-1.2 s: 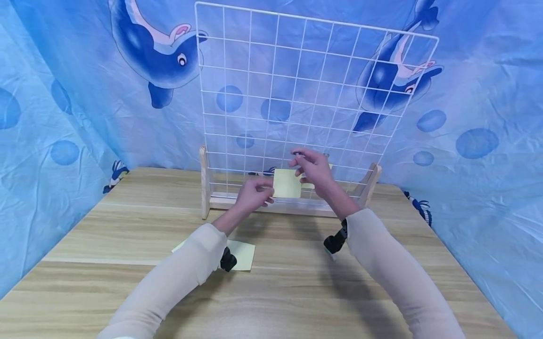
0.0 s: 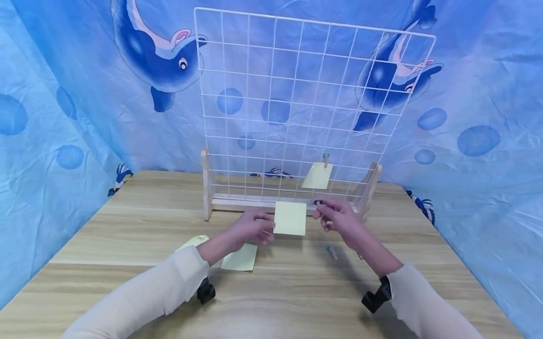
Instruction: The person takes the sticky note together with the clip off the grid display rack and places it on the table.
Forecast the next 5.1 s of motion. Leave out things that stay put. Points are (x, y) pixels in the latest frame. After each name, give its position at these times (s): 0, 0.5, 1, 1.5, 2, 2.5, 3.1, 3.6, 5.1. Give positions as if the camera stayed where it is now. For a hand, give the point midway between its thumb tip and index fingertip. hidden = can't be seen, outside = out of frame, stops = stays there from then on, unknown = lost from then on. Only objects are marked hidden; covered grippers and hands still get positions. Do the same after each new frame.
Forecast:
yellow sticky note: (290, 218) (287, 232) (285, 245) (284, 251) (283, 255) (285, 259) stops
wooden clip with dark blue decoration: (318, 202) (330, 224) (341, 246) (339, 252) stops
left hand: (270, 227) (267, 240) (266, 251) (264, 258) (264, 256) (266, 246) (269, 235) (270, 229) (291, 187)
right hand: (311, 205) (324, 228) (336, 246) (335, 250) (335, 246) (334, 245) (335, 243) (335, 232) (328, 175)

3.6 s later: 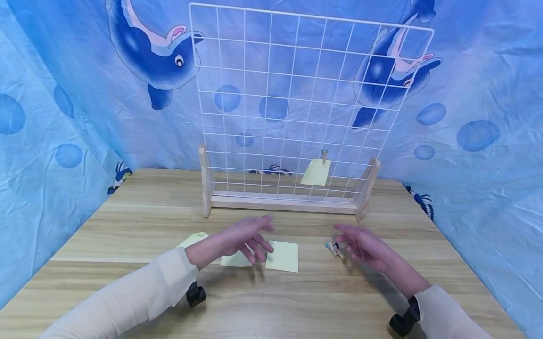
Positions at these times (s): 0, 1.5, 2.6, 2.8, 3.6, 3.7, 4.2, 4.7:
left hand: (269, 226) (290, 185) (299, 172) (301, 171) (305, 172) stops
right hand: (333, 229) (326, 172) (319, 150) stops

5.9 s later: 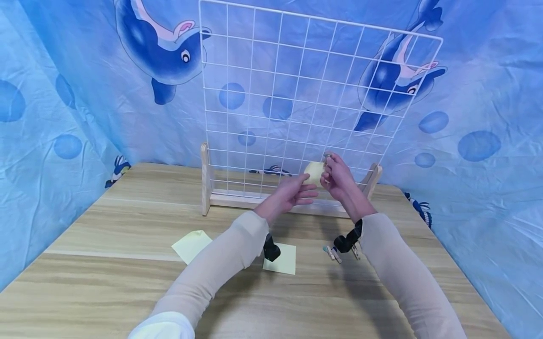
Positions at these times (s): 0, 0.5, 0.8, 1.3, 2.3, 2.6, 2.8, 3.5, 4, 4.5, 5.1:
yellow sticky note: (314, 173) (314, 180) (314, 184) (317, 201) (315, 229) (310, 232) (305, 235) (288, 243) (267, 227) (244, 214) (213, 214)
wooden clip with gray-green decoration: (326, 156) (326, 158) (327, 158) (329, 161) (348, 191) (355, 205) (356, 212) (361, 228) (364, 238) (363, 245) (363, 250)
left hand: (305, 177) (305, 184) (303, 187) (305, 203) (303, 233) (298, 235) (291, 238) (273, 247) (252, 232) (228, 217) (196, 219)
right hand: (322, 156) (322, 156) (323, 156) (325, 157) (345, 190) (353, 205) (355, 214) (357, 230) (362, 238) (363, 246) (361, 251)

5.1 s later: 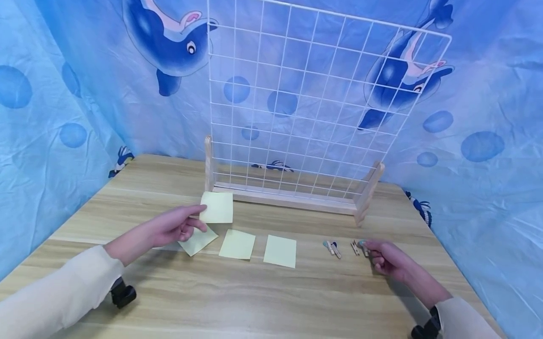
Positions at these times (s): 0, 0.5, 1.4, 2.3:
yellow sticky note: (216, 207) (184, 204) (154, 223) (157, 230)
left hand: (199, 211) (154, 217) (138, 220) (137, 222)

